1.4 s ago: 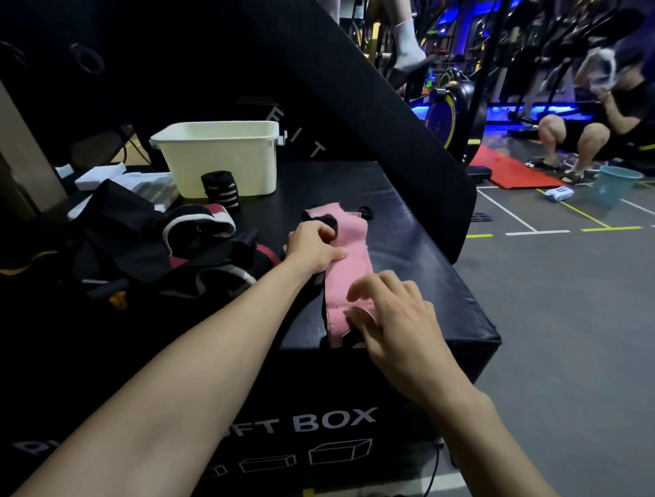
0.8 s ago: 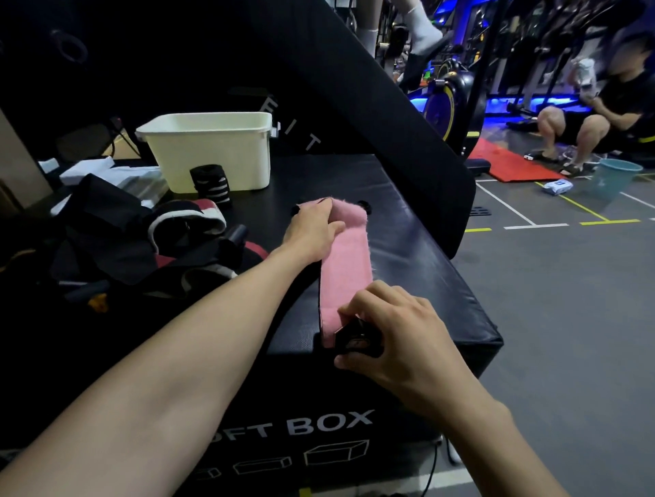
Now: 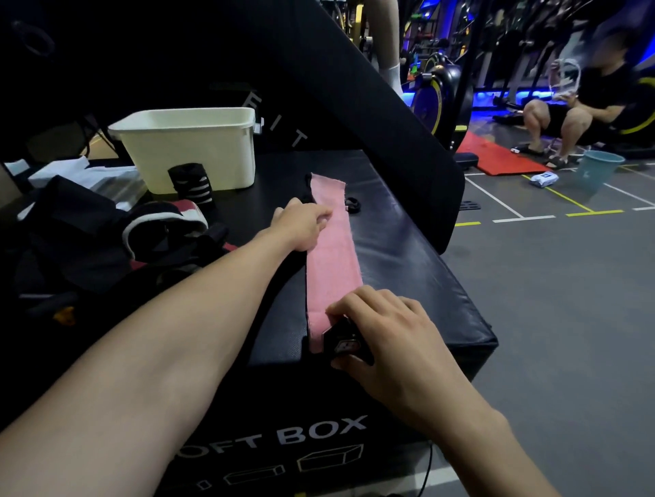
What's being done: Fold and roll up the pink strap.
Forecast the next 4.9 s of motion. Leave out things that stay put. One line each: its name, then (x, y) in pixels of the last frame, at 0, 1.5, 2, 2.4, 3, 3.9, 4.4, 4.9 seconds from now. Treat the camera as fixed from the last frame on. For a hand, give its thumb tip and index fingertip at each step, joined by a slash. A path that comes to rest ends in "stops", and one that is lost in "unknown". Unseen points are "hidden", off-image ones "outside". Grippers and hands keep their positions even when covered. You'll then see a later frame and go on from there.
pink strap with black loops: (333, 261) (337, 267) (338, 266) (338, 258) (337, 284) (333, 280) (336, 281) (329, 289)
left hand: (316, 220)/(328, 222) (339, 219)/(328, 224) (344, 221)/(343, 224) (362, 265)/(359, 236) (368, 257)/(366, 249) (368, 253)/(365, 249) (367, 255)/(364, 250) (341, 274)/(334, 261)
right hand: (332, 367)/(332, 324) (331, 338)/(319, 314) (332, 317)/(321, 315) (332, 319)/(331, 326) (328, 316)/(333, 329) (318, 313)/(332, 310) (336, 356)/(324, 307) (332, 351)/(332, 321)

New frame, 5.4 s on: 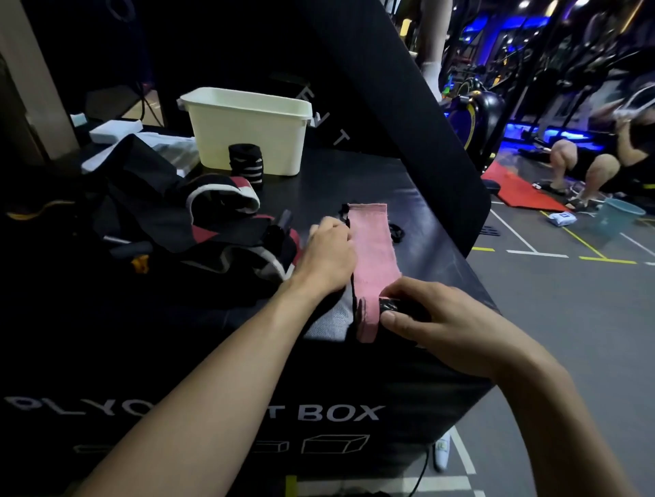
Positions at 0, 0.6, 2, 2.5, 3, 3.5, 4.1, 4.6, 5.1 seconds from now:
pink strap with black loops: (375, 270) (379, 271) (378, 258) (376, 258) (376, 258) (379, 259) (386, 293) (385, 292) (385, 284)
left hand: (344, 239)/(348, 239) (375, 257)/(350, 263) (368, 248)/(350, 252) (368, 249)/(353, 253) (369, 249)/(360, 250) (376, 254)/(362, 255) (362, 289)/(369, 273) (363, 287)/(374, 272) (356, 287)/(374, 272)
right hand: (382, 315)/(383, 307) (384, 312)/(384, 307) (385, 274)/(370, 278) (379, 263)/(386, 291) (377, 273)/(390, 267) (382, 308)/(381, 263) (384, 317)/(378, 312) (389, 282)/(379, 283) (384, 261)/(382, 256)

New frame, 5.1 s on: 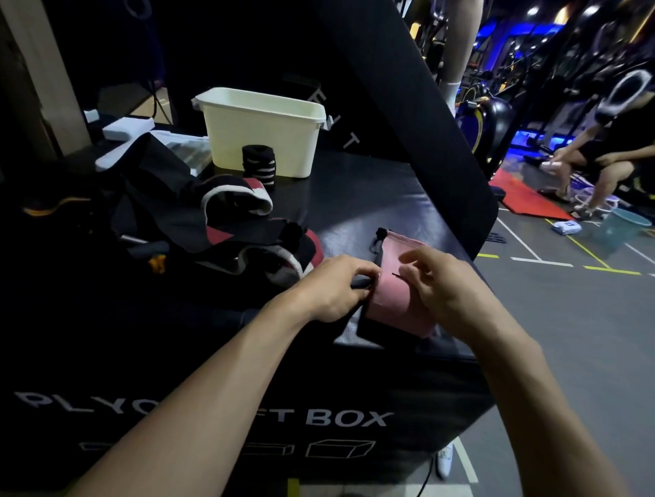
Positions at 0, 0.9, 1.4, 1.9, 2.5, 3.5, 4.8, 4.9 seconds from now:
pink strap with black loops: (399, 291) (397, 271) (397, 263) (400, 277) (432, 299) (420, 302) (395, 284) (393, 281)
left hand: (369, 292)/(388, 278) (361, 290)/(388, 258) (381, 298)/(388, 255) (379, 304)/(385, 271) (422, 304)/(411, 278) (415, 298)/(423, 259) (400, 292)/(370, 256) (405, 294)/(370, 259)
right hand: (399, 268)/(397, 262) (380, 298)/(391, 259) (387, 279)/(398, 248) (391, 300)/(413, 240) (422, 326)/(420, 282) (426, 316)/(403, 268) (371, 320)/(398, 248) (366, 312)/(399, 248)

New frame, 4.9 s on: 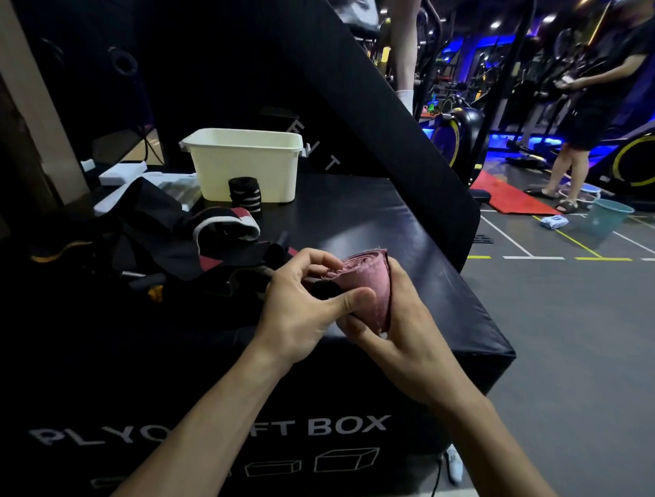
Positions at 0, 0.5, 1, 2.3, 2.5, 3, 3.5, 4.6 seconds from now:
pink strap with black loops: (363, 287) (392, 277) (382, 283) (360, 288) (361, 290) (361, 294) (363, 308) (340, 364)
left hand: (372, 297)/(343, 270) (350, 275)/(343, 269) (312, 246)/(316, 256) (320, 265)/(327, 273) (322, 272)/(329, 277) (325, 275)/(333, 283) (336, 295)/(334, 297) (319, 316)/(320, 323)
right hand: (342, 316)/(368, 257) (367, 300)/(406, 251) (361, 304)/(385, 256) (386, 278)/(344, 279) (382, 277)/(343, 277) (380, 270)/(341, 283) (374, 276)/(345, 298) (336, 314)/(326, 350)

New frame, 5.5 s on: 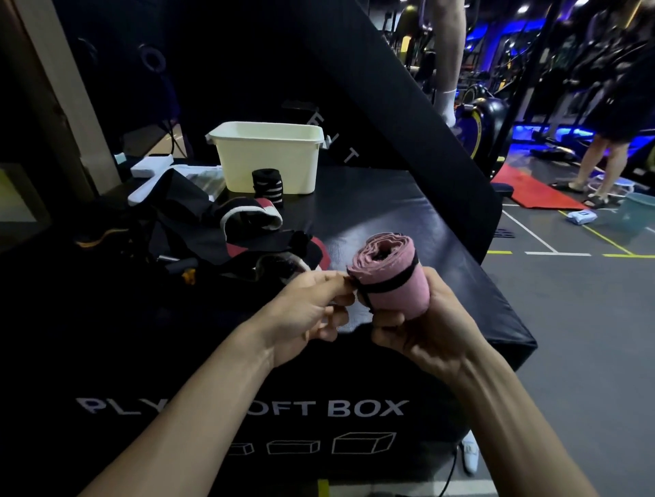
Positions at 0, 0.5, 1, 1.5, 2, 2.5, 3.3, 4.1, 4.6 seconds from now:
pink strap with black loops: (390, 276) (351, 264) (333, 256) (336, 265) (332, 299) (337, 308) (385, 278) (393, 281) (388, 289)
left hand: (358, 283)/(355, 292) (359, 264)/(347, 228) (316, 221)/(354, 242) (321, 230)/(363, 245) (328, 256)/(343, 275) (355, 287)/(358, 280) (370, 249)/(360, 243) (358, 281)/(354, 285) (351, 299)/(348, 297)
right hand: (393, 271)/(361, 280) (399, 259)/(368, 266) (405, 261)/(402, 251) (376, 277)/(390, 236) (379, 279)/(380, 240) (352, 326)/(349, 273) (386, 286)/(379, 259) (379, 285)/(387, 266) (387, 299)/(379, 272)

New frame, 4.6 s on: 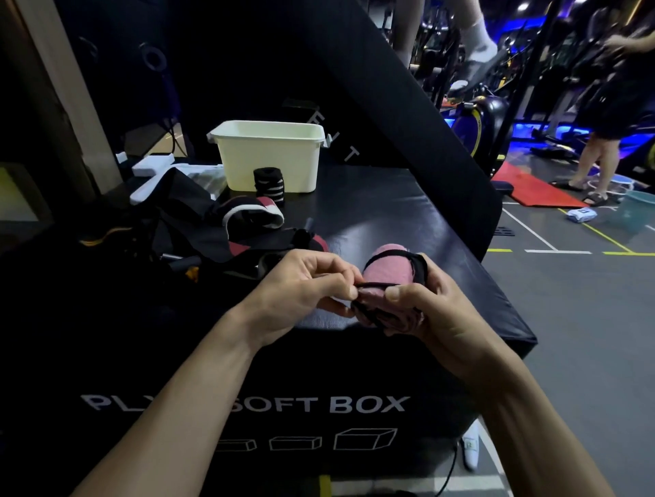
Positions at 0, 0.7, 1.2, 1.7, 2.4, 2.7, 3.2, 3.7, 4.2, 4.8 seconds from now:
pink strap with black loops: (390, 286) (396, 282) (376, 284) (383, 279) (380, 282) (384, 287) stops
left hand: (354, 296)/(351, 294) (362, 309)/(372, 325) (348, 302)/(346, 313) (356, 288)/(362, 302) (361, 285)/(364, 294) (367, 284)/(372, 296) stops
right hand: (389, 295)/(381, 269) (387, 294)/(392, 261) (396, 254)/(395, 227) (379, 305)/(383, 254) (369, 287)/(384, 278) (389, 286)/(384, 272) (381, 290)/(389, 257) (377, 285)/(388, 263) (388, 296)/(387, 272) (389, 303)/(395, 281)

